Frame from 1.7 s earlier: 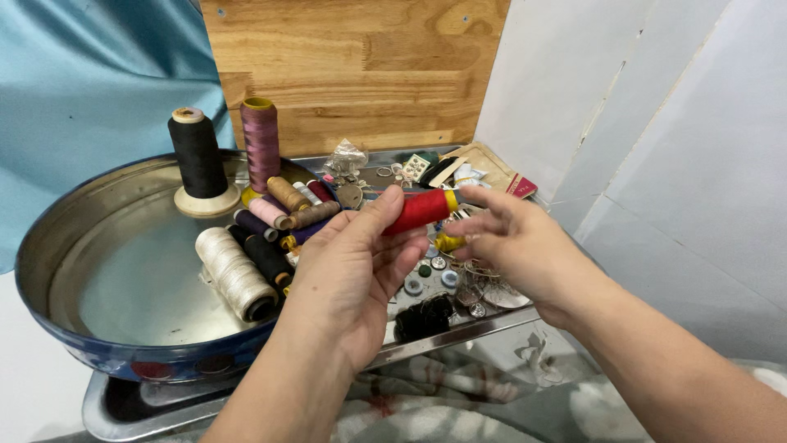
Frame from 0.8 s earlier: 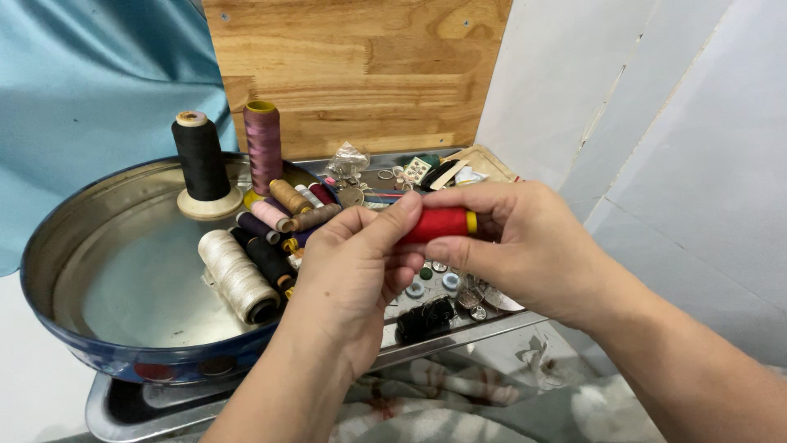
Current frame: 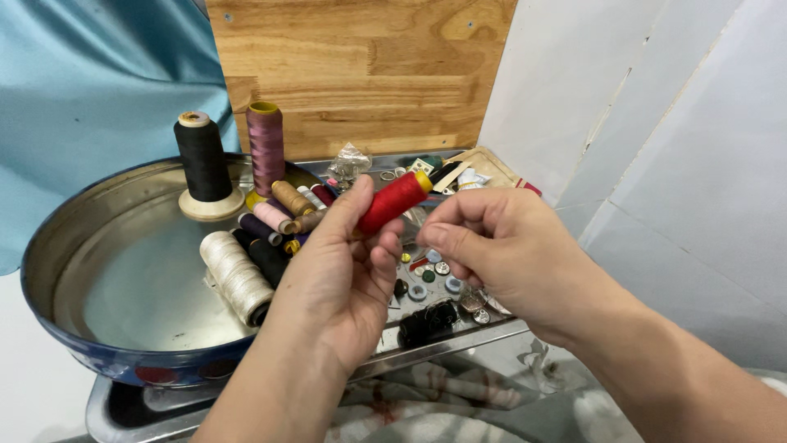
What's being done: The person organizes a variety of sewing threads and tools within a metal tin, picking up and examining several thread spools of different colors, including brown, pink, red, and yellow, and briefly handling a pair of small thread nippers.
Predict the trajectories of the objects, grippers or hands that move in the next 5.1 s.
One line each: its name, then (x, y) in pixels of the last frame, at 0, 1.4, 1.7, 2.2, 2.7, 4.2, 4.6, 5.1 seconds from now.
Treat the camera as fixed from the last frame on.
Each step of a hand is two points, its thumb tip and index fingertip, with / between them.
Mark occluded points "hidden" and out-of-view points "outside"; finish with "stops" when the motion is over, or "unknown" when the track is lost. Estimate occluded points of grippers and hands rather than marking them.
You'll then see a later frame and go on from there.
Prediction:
red thread spool: (391, 202) (417, 227) (438, 232) (440, 237) (428, 237) (420, 234) (341, 212) (321, 233)
left hand: (359, 180)/(381, 204) (396, 204)/(394, 230) (418, 208)/(417, 233) (441, 240)/(428, 223) (422, 235)/(421, 242) (416, 238)/(409, 240) (342, 231)/(322, 213) (315, 254)/(298, 231)
right hand: (432, 232)/(427, 247) (444, 251)/(422, 197) (429, 243)/(413, 232) (442, 251)/(415, 233) (430, 249)/(408, 227) (428, 253)/(411, 227) (448, 219)/(433, 195) (439, 245)/(418, 240)

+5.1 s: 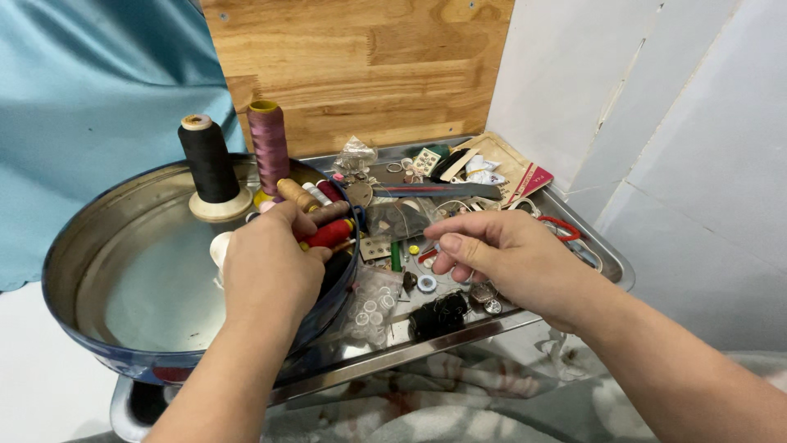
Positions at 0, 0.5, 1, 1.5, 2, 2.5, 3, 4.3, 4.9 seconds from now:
yellow thread spool: (464, 234) (464, 234) (464, 234) (460, 214) (433, 192) (392, 209) (355, 222) (387, 208) (324, 190)
left hand: (324, 254)/(306, 233) (325, 252)/(312, 228) (355, 226)/(351, 224) (404, 245)/(402, 243) (397, 197)/(402, 201) (408, 222)/(388, 201) (340, 221)/(365, 211) (405, 219)/(374, 182) (332, 193)/(318, 177)
right hand: (447, 241)/(426, 237) (454, 257)/(440, 249) (503, 224)/(490, 218) (463, 227)/(452, 208) (447, 164)/(441, 166) (454, 201)/(443, 218) (512, 155)/(506, 167) (415, 206)/(417, 218) (482, 226)/(476, 229)

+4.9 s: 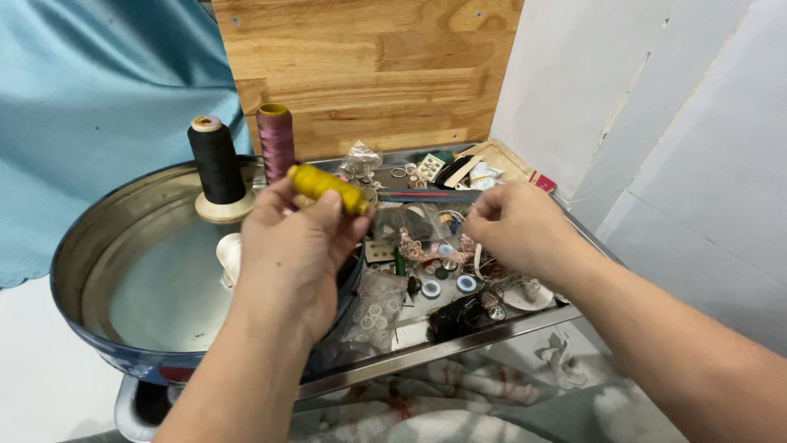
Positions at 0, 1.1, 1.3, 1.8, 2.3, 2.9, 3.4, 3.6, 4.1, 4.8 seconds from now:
yellow thread spool: (328, 190) (407, 228) (425, 225) (424, 223) (424, 229) (435, 229) (434, 225) (421, 233) (370, 211) (413, 243)
left hand: (335, 193)/(321, 177) (407, 224)/(414, 208) (413, 222)/(430, 203) (413, 218)/(434, 200) (418, 223)/(425, 202) (428, 229)/(436, 215) (414, 234)/(430, 233) (396, 240)/(417, 241) (342, 218)/(373, 219) (385, 247)/(411, 247)
right hand: (482, 230)/(476, 233) (464, 171)/(462, 188) (452, 192)/(447, 197) (446, 199)/(447, 218) (452, 219)/(455, 220) (486, 249)/(477, 253) (519, 233)/(504, 242) (488, 244)/(480, 261) (497, 236)/(492, 243) (504, 181)/(505, 194)

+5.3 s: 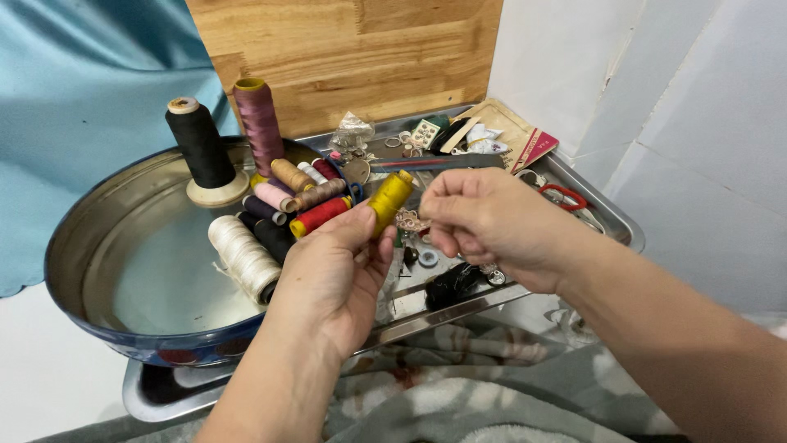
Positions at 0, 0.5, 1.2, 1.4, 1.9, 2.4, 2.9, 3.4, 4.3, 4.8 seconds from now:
yellow thread spool: (387, 202) (433, 237) (384, 219) (380, 194) (422, 182) (410, 239) (395, 223) (331, 200) (279, 227) (291, 220)
large cream thread spool: (245, 258) (245, 258) (245, 258) (245, 258) (245, 258) (245, 258) (245, 258) (246, 253) (217, 251) (232, 305)
small black thread spool: (274, 240) (274, 240) (274, 240) (274, 240) (274, 240) (274, 240) (274, 240) (274, 240) (274, 240) (249, 255)
left hand: (368, 209)/(379, 200) (409, 233)/(426, 226) (388, 228)/(372, 211) (377, 199)/(368, 188) (385, 185)/(400, 188) (414, 244)/(399, 225) (369, 190)/(369, 232) (284, 254)/(217, 212) (242, 263)/(182, 189) (268, 306)/(248, 241)
right hand: (426, 207)/(426, 220) (446, 240)/(431, 246) (417, 214)/(423, 215) (409, 211)/(411, 223) (434, 181)/(419, 185) (437, 217)/(442, 220) (401, 246)/(399, 221) (344, 225)/(340, 202) (274, 228)/(275, 195) (288, 217)/(291, 182)

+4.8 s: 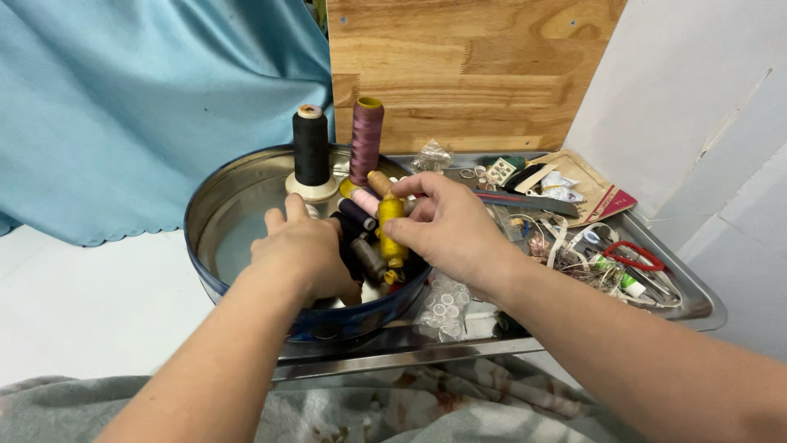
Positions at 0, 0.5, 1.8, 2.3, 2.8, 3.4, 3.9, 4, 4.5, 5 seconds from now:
yellow thread spool: (392, 230) (365, 220) (331, 239) (317, 240) (339, 233) stops
large cream thread spool: (325, 299) (335, 259) (309, 258) (295, 256) (311, 256) (314, 263) (317, 263) (321, 265) (329, 280) (321, 278)
small grey thread spool: (368, 258) (368, 258) (368, 258) (368, 258) (368, 258) (368, 254) (378, 220) (380, 219) (388, 207) (390, 206)
small black thread spool: (348, 256) (310, 204) (291, 199) (279, 195) (288, 198) (312, 203) (333, 208) (335, 208) (348, 212) (342, 209)
left hand: (353, 306)/(338, 243) (339, 233)/(310, 203) (328, 209)/(293, 206) (317, 208)/(286, 207) (322, 216)/(291, 208) (331, 239)/(317, 194) (352, 247)/(333, 197) (354, 252)/(330, 208) (355, 265)/(328, 199) (347, 254)/(327, 203)
right hand: (389, 227)/(392, 196) (363, 225)/(370, 193) (348, 267)/(347, 241) (337, 268)/(329, 229) (357, 212)/(343, 188) (391, 268)/(360, 261) (389, 251)/(380, 213) (388, 246)/(383, 211) (397, 233)/(394, 191) (395, 232)/(397, 195)

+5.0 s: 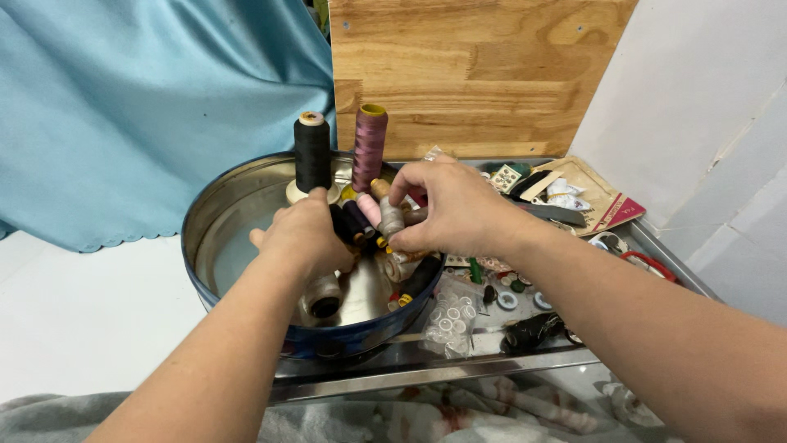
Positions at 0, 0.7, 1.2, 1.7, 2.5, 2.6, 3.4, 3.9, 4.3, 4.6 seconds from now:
large cream thread spool: (320, 293) (329, 287) (332, 289) stops
small grey thread spool: (391, 218) (403, 207) (404, 213) (414, 207) (436, 209) (437, 207) (444, 212) (443, 213) (438, 215) (408, 233)
tan thread spool: (380, 190) (380, 190) (380, 190) (380, 190) (400, 205) (397, 206) (379, 210) (365, 213) (383, 278) (356, 284)
small black thread spool: (342, 224) (358, 221) (361, 224) (357, 227) (351, 231) stops
left hand: (346, 266)/(327, 213) (365, 272)/(354, 183) (374, 259)/(348, 190) (380, 257)/(350, 185) (396, 199)/(373, 173) (404, 210)/(379, 189) (399, 207)/(381, 174) (358, 187)/(354, 175) (391, 287)/(343, 274) (372, 322)/(333, 311)
right hand: (396, 246)/(399, 207) (407, 237)/(414, 201) (407, 243)/(416, 209) (414, 233)/(421, 201) (436, 229)/(443, 202) (437, 231)/(444, 204) (446, 234)/(450, 209) (444, 231)/(448, 208) (440, 233)/(444, 209) (410, 253)/(412, 225)

